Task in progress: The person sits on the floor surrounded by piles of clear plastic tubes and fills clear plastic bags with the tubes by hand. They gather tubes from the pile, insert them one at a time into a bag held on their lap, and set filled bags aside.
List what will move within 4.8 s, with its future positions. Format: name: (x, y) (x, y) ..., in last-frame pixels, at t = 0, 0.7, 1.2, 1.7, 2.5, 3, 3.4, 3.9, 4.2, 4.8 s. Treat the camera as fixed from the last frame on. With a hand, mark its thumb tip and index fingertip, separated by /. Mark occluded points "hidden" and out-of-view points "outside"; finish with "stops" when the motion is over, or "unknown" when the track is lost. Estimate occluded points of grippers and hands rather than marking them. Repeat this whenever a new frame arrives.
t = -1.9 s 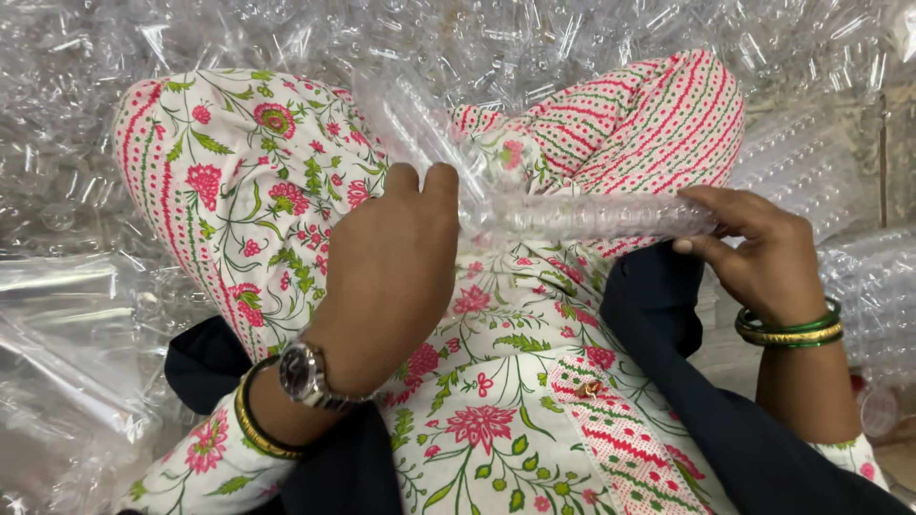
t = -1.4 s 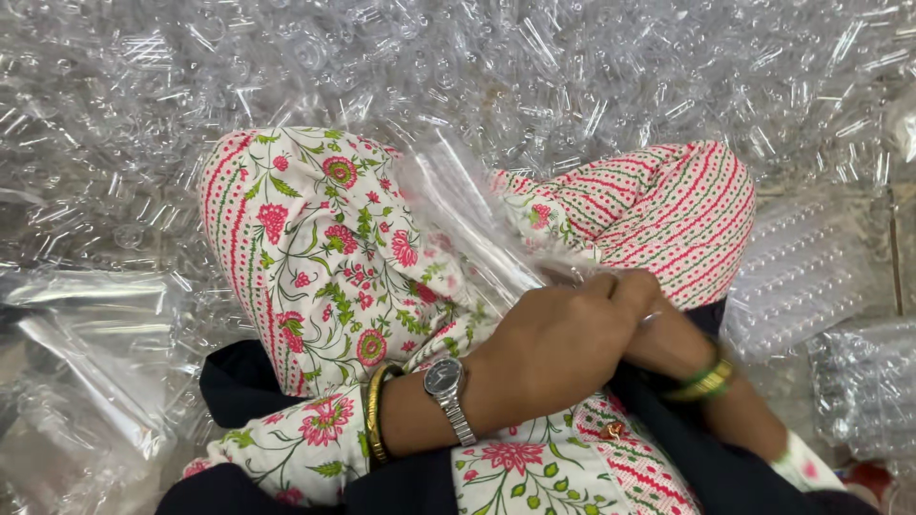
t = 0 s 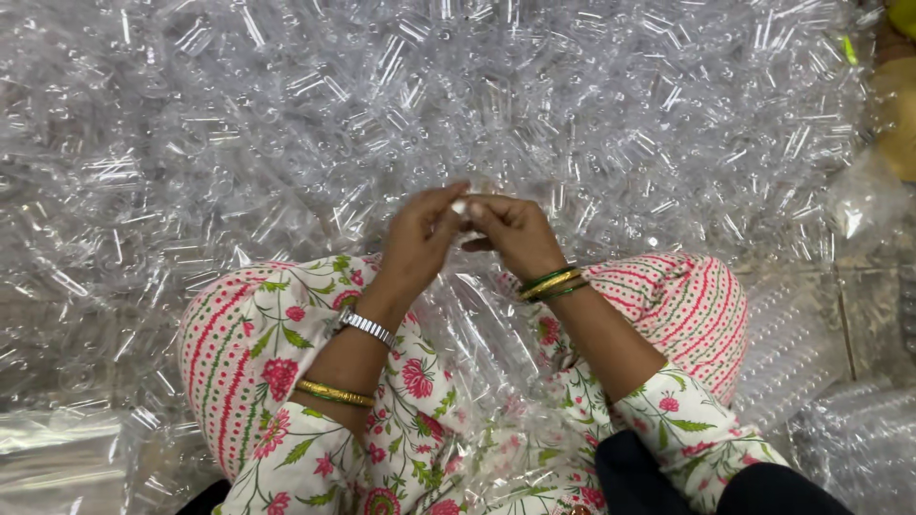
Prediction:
row of clear plastic tubes: (461, 212) (428, 177) (451, 189) (448, 202) (454, 213) (449, 207) (457, 213) (449, 207) (448, 207) (446, 216)
left hand: (455, 212)/(459, 182) (432, 176)/(439, 162) (457, 206)/(445, 161) (458, 211)/(463, 184) (440, 192)/(462, 182) (440, 192)/(447, 177) (445, 196)/(461, 177) (453, 219)/(446, 179) (453, 217)/(446, 180) (431, 186)/(445, 177)
right hand: (482, 199)/(470, 194) (471, 175)/(473, 142) (478, 186)/(474, 178) (505, 155)/(499, 166) (492, 205)/(480, 175) (509, 181)/(488, 150) (524, 155)/(532, 128) (472, 189)/(469, 192) (472, 191)/(470, 199) (525, 174)/(540, 148)

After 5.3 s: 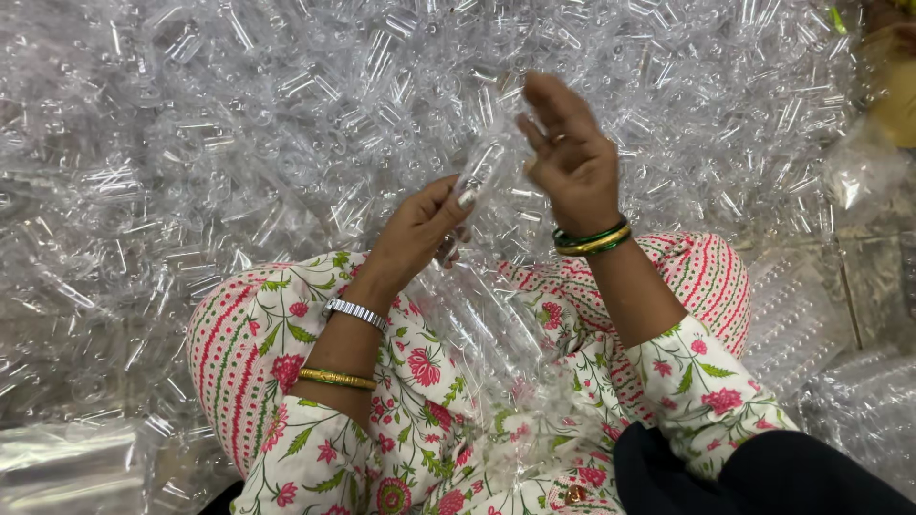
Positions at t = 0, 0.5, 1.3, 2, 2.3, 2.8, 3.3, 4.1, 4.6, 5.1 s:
row of clear plastic tubes: (474, 183) (478, 189) (471, 187) (476, 186) (477, 201) (440, 207) (460, 218) (475, 209) (481, 207) (458, 194)
left hand: (465, 195)/(481, 184) (470, 203)/(481, 194) (482, 215)/(463, 181) (479, 212)/(471, 152) (464, 216)/(473, 173) (438, 207)/(443, 166) (460, 231)/(457, 196) (448, 211)/(465, 202) (469, 228)/(474, 175) (452, 206)/(447, 154)
right hand: (519, 162)/(529, 91) (543, 136)/(567, 80) (526, 155)/(547, 103) (514, 163)/(509, 155) (535, 162)/(522, 146) (495, 195)/(494, 198) (525, 155)/(538, 126) (528, 162)/(501, 139) (524, 160)/(518, 153) (480, 160)/(499, 142)

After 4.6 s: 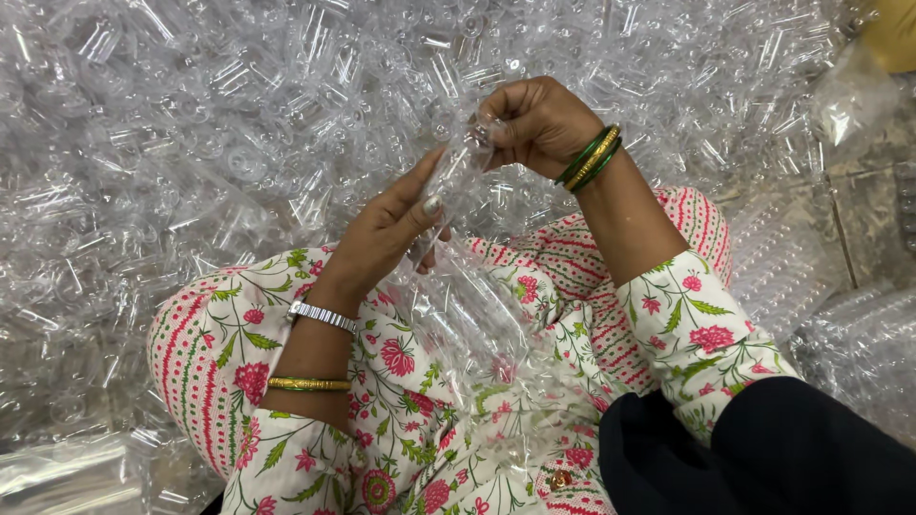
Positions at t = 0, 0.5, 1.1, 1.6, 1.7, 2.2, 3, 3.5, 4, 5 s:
row of clear plastic tubes: (451, 183) (424, 173) (430, 158) (412, 152) (415, 154) (462, 152) (460, 155) (449, 145) (454, 149) (463, 134)
left hand: (439, 207)/(441, 150) (419, 185)/(410, 132) (423, 179)/(411, 126) (409, 170)/(390, 124) (415, 175)/(399, 128) (437, 203)/(434, 143) (443, 199)/(433, 134) (444, 187)/(421, 131) (450, 192)/(427, 129) (445, 196)/(425, 131)
right hand: (490, 129)/(483, 122) (452, 133)/(470, 111) (498, 139)/(500, 132) (468, 118)/(475, 92) (476, 118)/(476, 77) (521, 98)/(499, 50) (579, 65)/(562, 35) (498, 93)/(498, 93) (582, 11)/(549, 18) (530, 74)/(534, 49)

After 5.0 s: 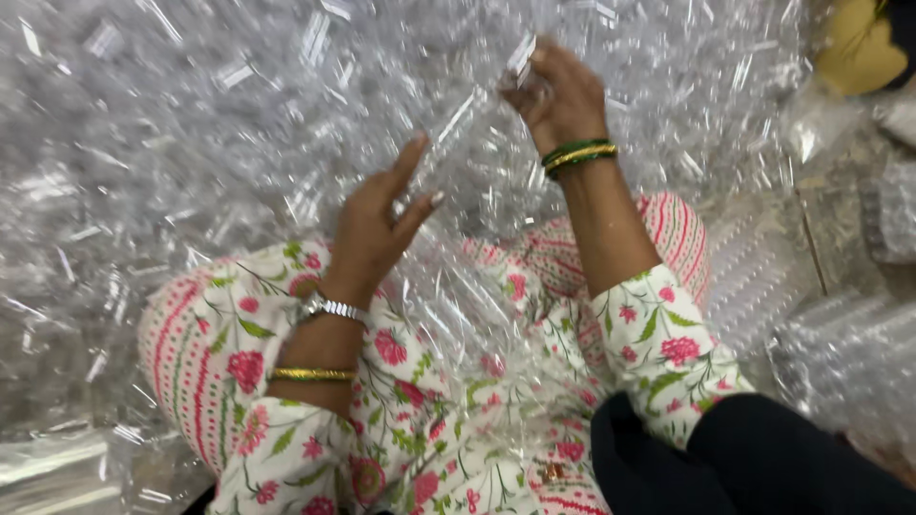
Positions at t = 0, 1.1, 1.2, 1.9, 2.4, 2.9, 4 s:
row of clear plastic tubes: (455, 140) (453, 138) (454, 135) (476, 132) (431, 195) (415, 93) (436, 86)
left hand: (437, 199)/(419, 135) (433, 203)/(415, 139) (432, 206)/(416, 141) (438, 210)/(424, 148) (371, 200)/(404, 150) (437, 202)/(424, 176) (451, 220)/(417, 174)
right hand: (519, 86)/(523, 63) (539, 64)/(533, 50) (511, 83)/(502, 56) (553, 61)/(550, 39) (494, 183)/(484, 138) (445, 215)/(436, 195) (481, 177)/(455, 130)

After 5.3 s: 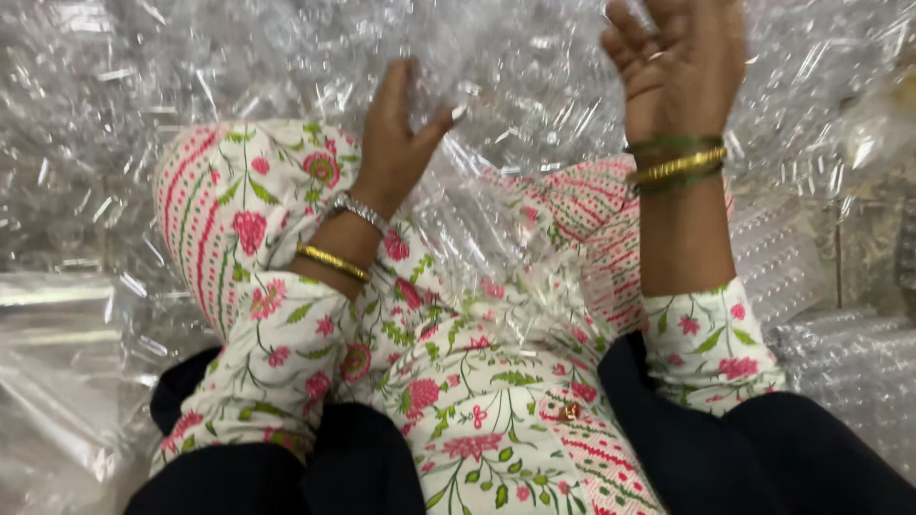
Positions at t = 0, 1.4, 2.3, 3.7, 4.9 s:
clear plastic bag of tubes: (479, 236) (480, 214) (468, 210) (525, 216) (522, 202)
row of clear plastic tubes: (455, 57) (447, 184) (451, 190) hidden hidden
left hand: (458, 109)/(423, 61) (599, 337)/(634, 318) (592, 331)/(641, 293) (447, 151)/(415, 159) (398, 155)/(401, 155)
right hand: outside (509, 263)/(481, 234) (515, 236)/(476, 214) (576, 259)/(534, 217) (621, 300)/(617, 242)

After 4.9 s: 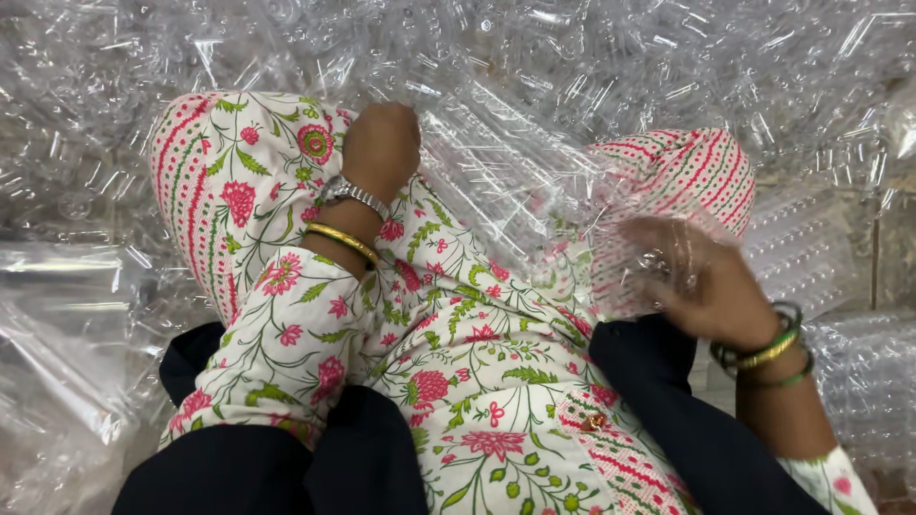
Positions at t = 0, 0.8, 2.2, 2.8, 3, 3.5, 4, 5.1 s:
clear plastic bag of tubes: (530, 186) (593, 172) (589, 183) (504, 198) stops
small bunch of clear plastic tubes: hidden hidden hidden hidden hidden (439, 89) (447, 86) (460, 96)
left hand: (407, 137)/(410, 136) (472, 211)/(471, 183) (422, 125)/(421, 112) (485, 283)/(528, 226) (437, 121)/(445, 88) (452, 108)/(453, 72) (452, 70)/(451, 76) (453, 74)/(464, 57)
right hand: (630, 290)/(628, 229) (734, 251)/(729, 261) (689, 315)/(682, 305) (583, 49)/(582, 20) (578, 84)/(565, 50) (527, 59)/(532, 28) (522, 83)/(536, 39) (521, 21)/(516, 14)

